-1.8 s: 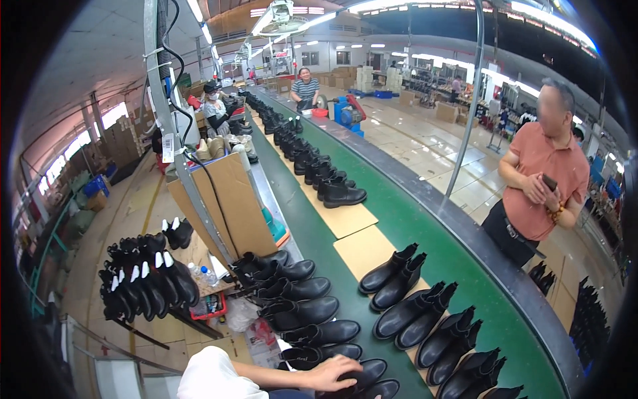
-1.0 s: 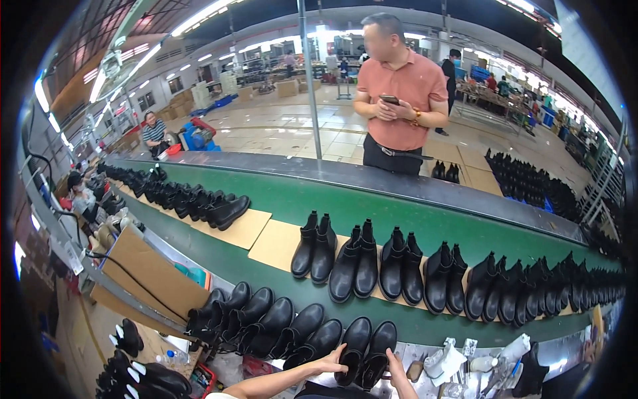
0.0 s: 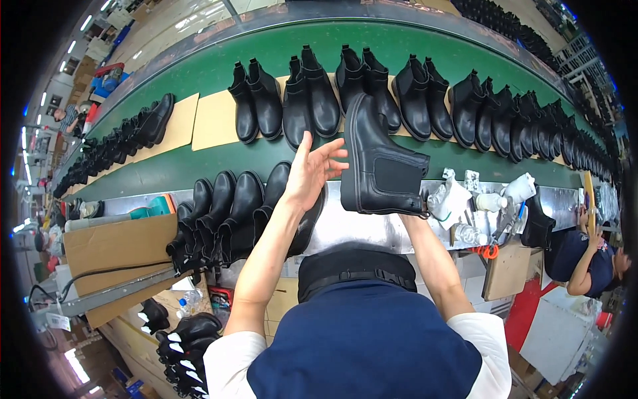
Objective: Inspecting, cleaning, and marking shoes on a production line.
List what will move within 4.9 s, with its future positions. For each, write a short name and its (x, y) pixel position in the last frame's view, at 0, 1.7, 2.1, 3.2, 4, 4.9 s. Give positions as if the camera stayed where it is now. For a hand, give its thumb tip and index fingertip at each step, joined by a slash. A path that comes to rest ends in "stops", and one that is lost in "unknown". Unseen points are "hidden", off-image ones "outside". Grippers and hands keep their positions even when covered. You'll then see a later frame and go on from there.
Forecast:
black ankle boot: (379, 163) (333, 176) (345, 153) (349, 93) (338, 228) (325, 186)
black ankle boot: hidden (406, 173) (402, 156) (387, 94) (409, 220) (425, 184)
left hand: (304, 137)/(343, 146) (336, 181)/(340, 177) (326, 148)/(337, 151) (323, 103)/(333, 115) (351, 183)/(357, 192) (274, 154)/(347, 132)
right hand: (402, 162)/(377, 174) (387, 159)/(387, 147) (391, 178)/(393, 157) (409, 102)/(397, 114) (416, 184)/(395, 191) (472, 165)/(406, 139)

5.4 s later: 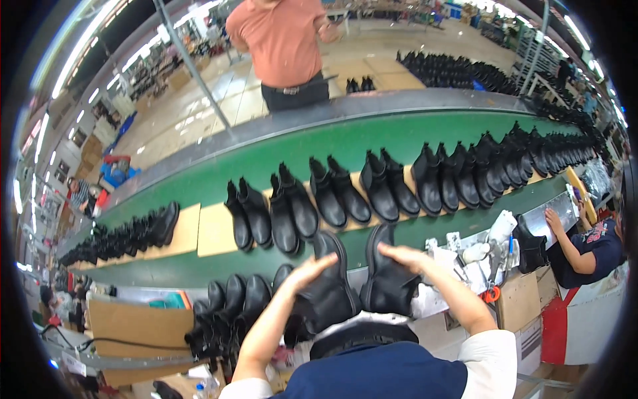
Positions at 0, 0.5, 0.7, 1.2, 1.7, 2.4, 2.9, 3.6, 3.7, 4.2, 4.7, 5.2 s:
black ankle boot: (327, 286) (346, 275) (344, 274) (319, 231) (172, 203) (177, 212) stops
black ankle boot: (387, 277) (368, 277) (368, 279) (353, 234) (196, 202) (190, 211) stops
black ankle boot: (257, 214) (257, 214) (257, 214) (257, 214) (257, 214) (259, 212) (224, 198) (347, 273) (349, 272) (349, 283) (335, 261) (338, 263)
black ankle boot: (239, 218) (239, 218) (239, 218) (239, 218) (239, 218) (242, 221) (245, 201) (373, 268) (374, 268) (375, 278) (371, 253) (384, 253)
left hand: (333, 259)/(321, 259) (345, 294)/(335, 284) (356, 297)/(348, 290) (315, 247)/(316, 245) (181, 200)/(179, 200) (239, 182)/(234, 185) (230, 187)/(228, 185) (366, 312)/(367, 305) (372, 310)/(372, 302) (346, 280)/(346, 289) (354, 277)/(317, 247) (342, 261)/(337, 256)
right hand: (381, 246)/(379, 264) (362, 280)/(380, 272) (360, 280)/(378, 275) (395, 249)/(395, 248) (390, 286)/(399, 287) (418, 303)/(392, 289) (368, 299)/(383, 277) (381, 248)/(378, 256) (381, 251)/(377, 259) (385, 271)/(388, 276) (374, 258)/(391, 231) (393, 232)/(377, 234)

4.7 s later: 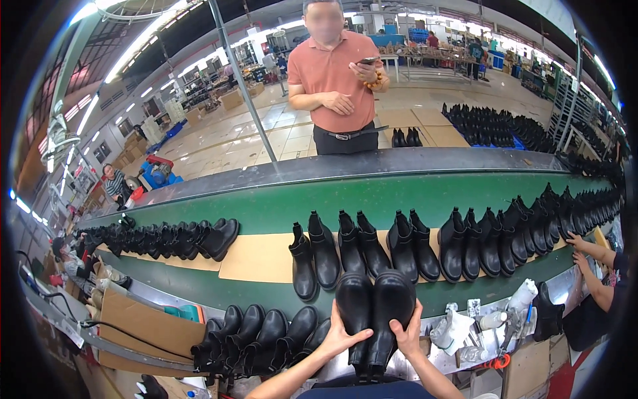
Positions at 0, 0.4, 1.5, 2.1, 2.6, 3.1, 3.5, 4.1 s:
black ankle boot: (355, 317) (358, 320) (351, 334) (363, 336) (337, 336) (336, 329) (337, 319) (369, 338)
black ankle boot: (391, 315) (404, 316) (379, 338) (394, 336) (401, 336) (406, 328) (412, 314) (397, 334)
left hand: (371, 335)/(340, 302) (362, 319)/(358, 313) (359, 330)/(352, 336) (370, 326)/(347, 306) (340, 305)/(354, 302) (340, 299)/(351, 298) (348, 293)/(348, 284) (364, 329)/(356, 333)
right hand: (393, 322)/(413, 298) (415, 298)/(400, 297) (385, 322)/(399, 323) (383, 327)/(408, 308) (391, 307)/(381, 311) (396, 300)/(387, 307) (400, 292)/(398, 298) (407, 324)/(406, 334)

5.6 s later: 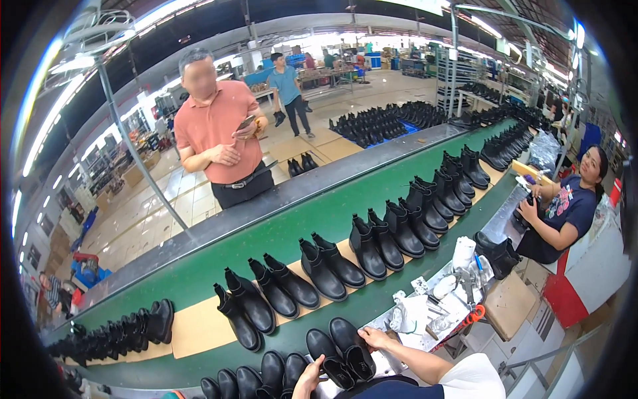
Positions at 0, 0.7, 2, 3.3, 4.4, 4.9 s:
right hand: (360, 331)/(365, 337) (361, 329)/(367, 333) (361, 327)/(365, 332) (364, 325)/(369, 330) (277, 208)/(272, 176) (366, 337)/(369, 335)

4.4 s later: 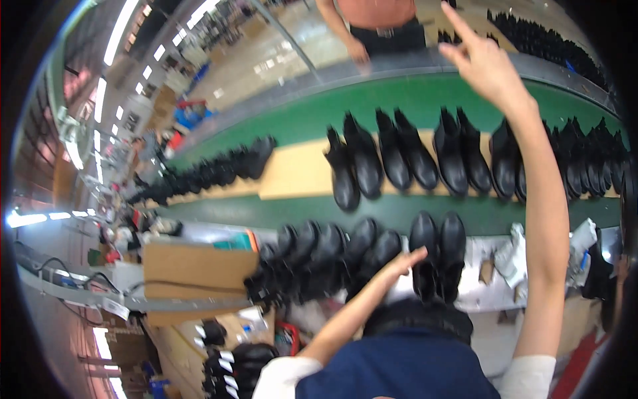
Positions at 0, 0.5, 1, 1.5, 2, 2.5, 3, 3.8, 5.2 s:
black ankle boot: (425, 254) (416, 258) (428, 248) (427, 208) (433, 204) (435, 194) (409, 267) (405, 265) (422, 243)
black ankle boot: (451, 255) (444, 260) (459, 254) (457, 207) (466, 207) (467, 196) (452, 261) (451, 285) (451, 285)
white cloth: (512, 259) (512, 259) (512, 259) (512, 259) (512, 259) (512, 259) (512, 259) (533, 247) (494, 328)
left hand: (425, 253)/(420, 258) (421, 254)/(407, 256) (417, 238)/(406, 229) (410, 216)/(417, 223) (414, 207)/(420, 220) (417, 203)/(422, 214) (394, 261)/(406, 266) (388, 259)/(405, 266) (401, 239)/(420, 250)
right hand: (450, 61)/(450, 23) (458, 257)/(460, 255) (463, 251)/(454, 256) (475, 215)/(463, 220) (479, 215)/(465, 216) (482, 212)/(467, 215) (457, 280)/(457, 272) (534, 243)/(540, 243) (503, 323)/(516, 308)

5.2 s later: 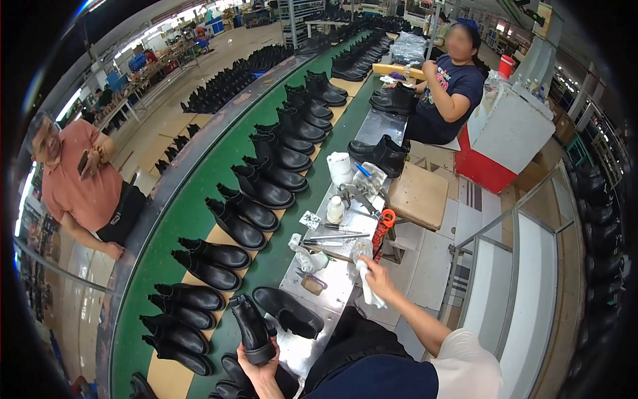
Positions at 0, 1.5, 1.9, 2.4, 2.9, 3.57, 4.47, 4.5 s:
black ankle boot: (253, 329) (242, 323) (248, 324) (249, 322) (242, 315) (233, 307) (223, 308) (224, 310)
white cloth: (370, 284) (283, 325) (285, 323) (287, 322) (281, 318) (280, 316) (273, 310) (275, 312)
left hand: (241, 344)/(259, 334) (230, 331)/(230, 339) (235, 329)/(236, 339) (236, 326)/(238, 339) unknown
right hand: (369, 274)/(360, 259) (268, 325)/(254, 318) (269, 323)/(258, 316) (269, 323)/(259, 316) (266, 316)/(259, 309) (255, 310)/(254, 296) (255, 306)/(251, 290) (257, 307)/(252, 291)

